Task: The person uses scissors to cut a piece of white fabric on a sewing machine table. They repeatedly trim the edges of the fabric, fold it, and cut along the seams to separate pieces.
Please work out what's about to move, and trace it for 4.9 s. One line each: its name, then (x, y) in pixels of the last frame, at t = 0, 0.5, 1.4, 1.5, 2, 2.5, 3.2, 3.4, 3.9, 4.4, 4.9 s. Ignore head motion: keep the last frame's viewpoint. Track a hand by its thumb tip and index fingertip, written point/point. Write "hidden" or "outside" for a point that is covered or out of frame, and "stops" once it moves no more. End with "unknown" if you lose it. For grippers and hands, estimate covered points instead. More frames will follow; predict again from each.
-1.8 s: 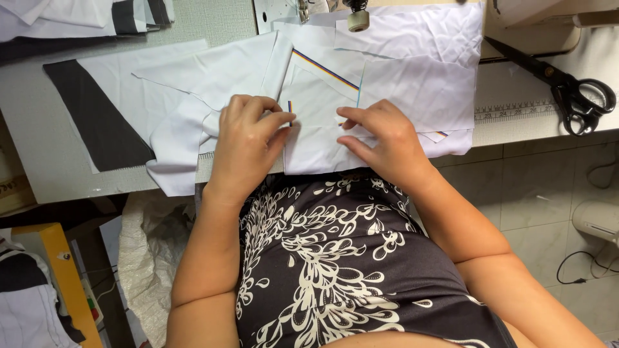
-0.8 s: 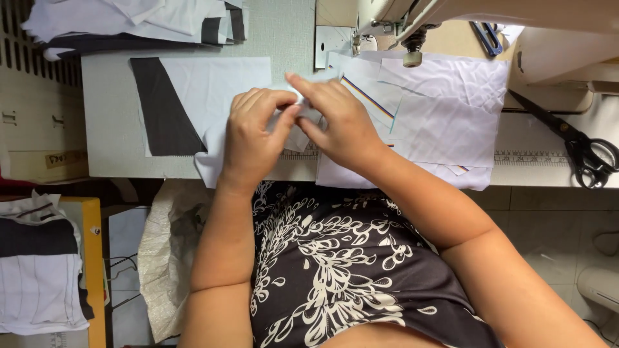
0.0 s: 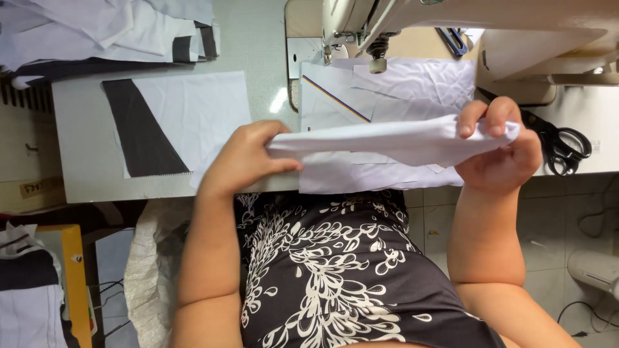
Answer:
black tailor's scissors: (549, 138) (549, 138) (548, 134) (560, 149) (396, 225) (350, 211) (344, 202) (342, 187) (339, 172) (397, 194) outside
plain white fabric piece: (372, 140) (371, 118) (365, 118) (372, 117) (375, 114) (379, 116) (379, 121) (379, 122) (383, 122) (390, 121) (390, 121)
white fabric offcut: hidden hidden hidden hidden hidden hidden hidden hidden hidden (199, 53) (171, 42)
left hand: (298, 167)/(291, 144) (302, 125)/(298, 102) (303, 157)/(302, 152) (301, 155)/(300, 153) (305, 144)/(304, 144) (309, 151)/(310, 154) (322, 158)/(322, 162) (326, 164)/(326, 167) (320, 166)/(320, 168) (181, 49)/(193, 56) (299, 110)/(301, 95)
right hand: (508, 131)/(494, 138) (495, 126)/(491, 104) (566, 176)/(572, 153) (580, 191)/(586, 171) (451, 265)/(406, 257) (390, 221)/(360, 242) (376, 224)/(354, 237) (378, 202)/(348, 218) (369, 184)/(345, 199) (425, 244)/(423, 225) (617, 214)/outside

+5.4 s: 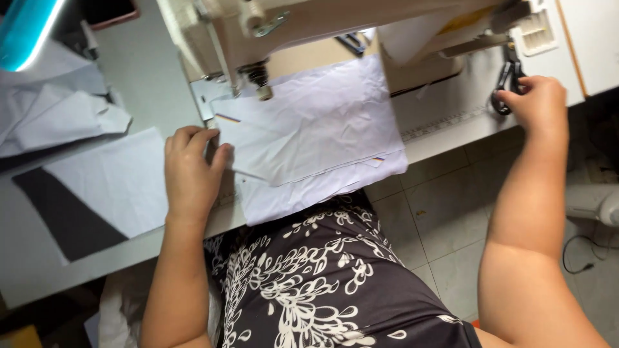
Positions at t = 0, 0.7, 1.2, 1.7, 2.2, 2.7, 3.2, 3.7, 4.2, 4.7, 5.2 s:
plain white fabric piece: (308, 130) (301, 135) (353, 131) (364, 210) (305, 152) (306, 133) (299, 131) stops
left hand: (225, 148)/(216, 132) (229, 144)/(221, 141) (313, 159)/(300, 112) (260, 241)/(253, 237) (212, 147)/(213, 141) (210, 119)/(205, 118) (205, 117)/(196, 110) (240, 201)/(236, 198) (236, 198)/(234, 198) (237, 200)/(235, 200) (241, 202)/(238, 201)
right hand: (497, 92)/(522, 81) (277, 155)/(273, 139) (377, 138)/(381, 123) (438, 200)/(424, 176) (366, 126)/(370, 123) (375, 107)/(378, 103) (363, 105)/(366, 107) (365, 104)/(368, 101) (368, 105)/(371, 101) (370, 108)/(373, 100) (357, 148)/(359, 141)

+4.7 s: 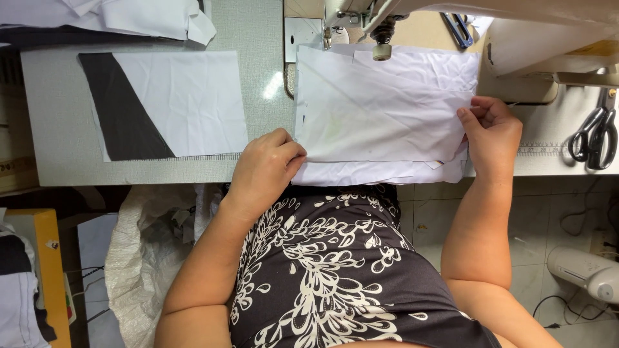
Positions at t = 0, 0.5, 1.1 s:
left hand: (302, 157)/(300, 156) (305, 160)/(302, 159) (117, 107)/(112, 102)
right hand: (463, 109)/(469, 102) (433, 145)/(438, 139) (434, 137)/(442, 131)

